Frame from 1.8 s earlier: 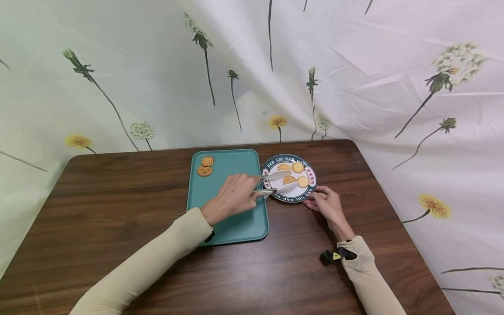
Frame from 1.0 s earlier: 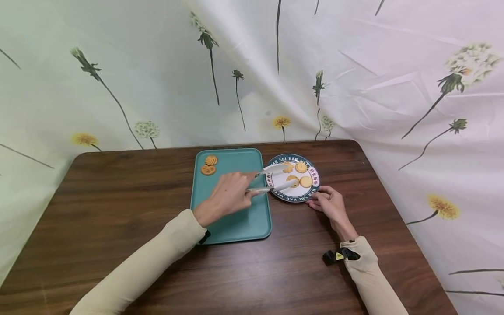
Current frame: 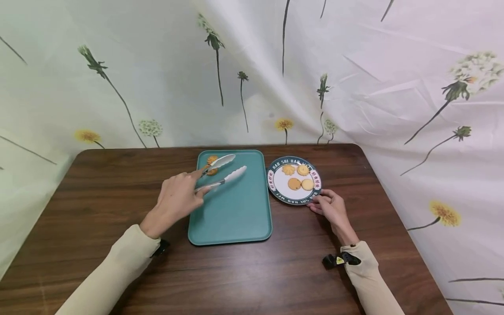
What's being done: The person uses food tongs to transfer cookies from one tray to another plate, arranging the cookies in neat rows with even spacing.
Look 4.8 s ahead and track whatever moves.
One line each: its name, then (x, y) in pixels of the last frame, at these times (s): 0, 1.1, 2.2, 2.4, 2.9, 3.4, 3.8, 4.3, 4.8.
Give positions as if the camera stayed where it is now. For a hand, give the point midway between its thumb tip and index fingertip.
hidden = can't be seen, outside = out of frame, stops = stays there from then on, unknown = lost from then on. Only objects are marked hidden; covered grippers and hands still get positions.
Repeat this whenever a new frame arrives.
metal food tongs with white tips: (214, 176) (197, 184) (199, 185) (203, 184) (218, 181) (240, 174) (254, 175) stops
round dark golden cookie: (212, 171) (212, 171) (218, 174) (223, 173) (241, 170) (262, 166) (275, 169) stops
left hand: (198, 178) (178, 189) (180, 190) (184, 189) (200, 184) (223, 177) (236, 177) stops

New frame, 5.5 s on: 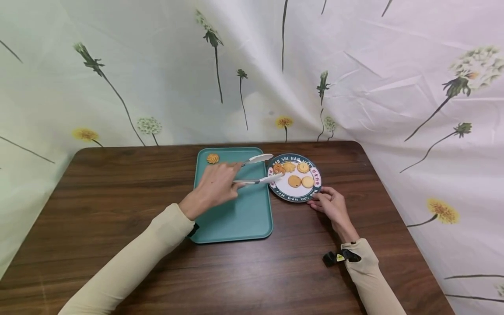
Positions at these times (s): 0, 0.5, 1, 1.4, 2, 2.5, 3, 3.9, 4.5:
metal food tongs with white tips: (251, 172) (237, 170) (210, 170) (196, 169) (195, 171) (194, 172) (197, 172) (197, 173) (215, 172)
round golden patterned cookie: (213, 158) (213, 158) (213, 158) (213, 158) (213, 158) (213, 158) (215, 160) (216, 161) (237, 160)
left hand: (233, 174) (220, 172) (191, 173) (177, 172) (177, 174) (177, 178) (179, 176) (179, 177) (195, 176)

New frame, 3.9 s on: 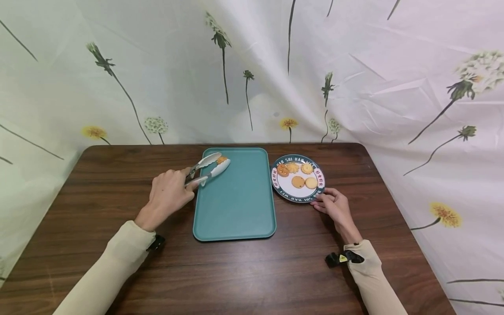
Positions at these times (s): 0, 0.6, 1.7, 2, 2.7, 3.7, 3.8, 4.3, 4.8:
metal food tongs with white tips: (202, 171) (220, 171) (258, 183) (260, 185) (263, 185) (235, 172) (224, 168) (175, 172) (159, 181)
round golden patterned cookie: (221, 160) (242, 160) (280, 177) (284, 181) stops
left hand: (184, 176) (200, 175) (240, 186) (244, 186) (247, 187) (217, 174) (206, 171) (160, 175) (145, 185)

